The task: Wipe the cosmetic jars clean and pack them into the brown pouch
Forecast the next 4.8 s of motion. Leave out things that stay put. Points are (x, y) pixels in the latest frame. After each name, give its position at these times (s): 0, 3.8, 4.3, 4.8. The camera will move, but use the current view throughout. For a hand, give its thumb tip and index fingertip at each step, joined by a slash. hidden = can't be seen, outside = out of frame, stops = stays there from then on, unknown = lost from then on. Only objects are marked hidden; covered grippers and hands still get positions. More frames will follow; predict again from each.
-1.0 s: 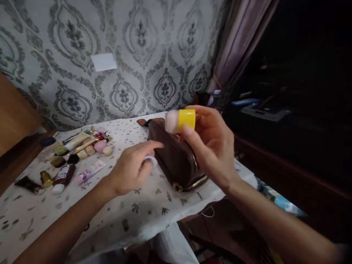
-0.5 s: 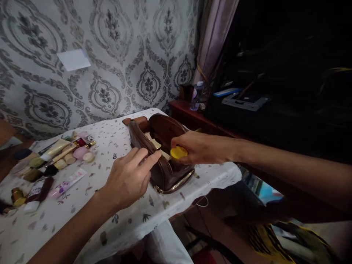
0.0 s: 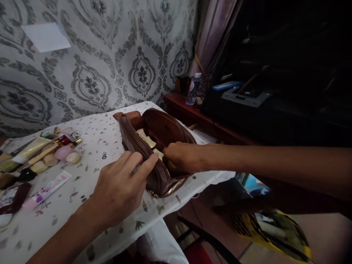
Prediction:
right hand: (173, 167)/(172, 170) outside (64, 139)/(66, 138) (54, 147)/(60, 141)

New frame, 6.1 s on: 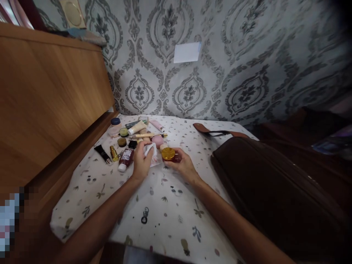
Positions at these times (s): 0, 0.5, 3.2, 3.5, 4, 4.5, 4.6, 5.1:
white wipe: (150, 152) (168, 161) (167, 181) (174, 187) (164, 180) (165, 182) (165, 178) (169, 181)
red jar with gold lid: (168, 155) (171, 163) (169, 159) stops
left hand: (153, 148)/(152, 145) (170, 166)/(169, 157) (177, 184)/(171, 171) (179, 189)/(179, 176) (172, 167)/(169, 168) (165, 169)/(165, 168) (164, 171)/(164, 168) (172, 179)/(174, 178)
right hand: (163, 161)/(167, 151) (166, 168)/(165, 158) (166, 185)/(169, 175) (167, 189)/(167, 179) (168, 192)/(167, 175) (172, 181)/(172, 172) (173, 180)/(173, 170) (170, 185)/(168, 174)

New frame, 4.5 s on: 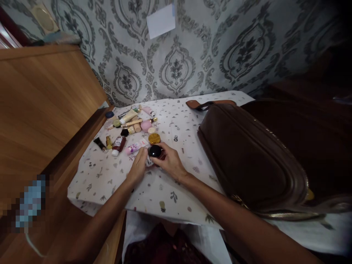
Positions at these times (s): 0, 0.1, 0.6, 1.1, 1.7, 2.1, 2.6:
white wipe: (148, 159) (148, 156) (147, 157) (140, 153) (142, 154) stops
left hand: (146, 148)/(149, 148) (145, 149)/(148, 148) (148, 155)/(152, 154) (143, 151)/(145, 151) (144, 151)/(148, 149) (148, 154)/(151, 147) (150, 157)/(153, 149)
right hand: (151, 157)/(152, 149) (152, 156)/(153, 148) (152, 161)/(150, 152) (148, 163)/(147, 151) (149, 159)/(148, 146) (149, 161)/(152, 150) (148, 162)/(150, 152)

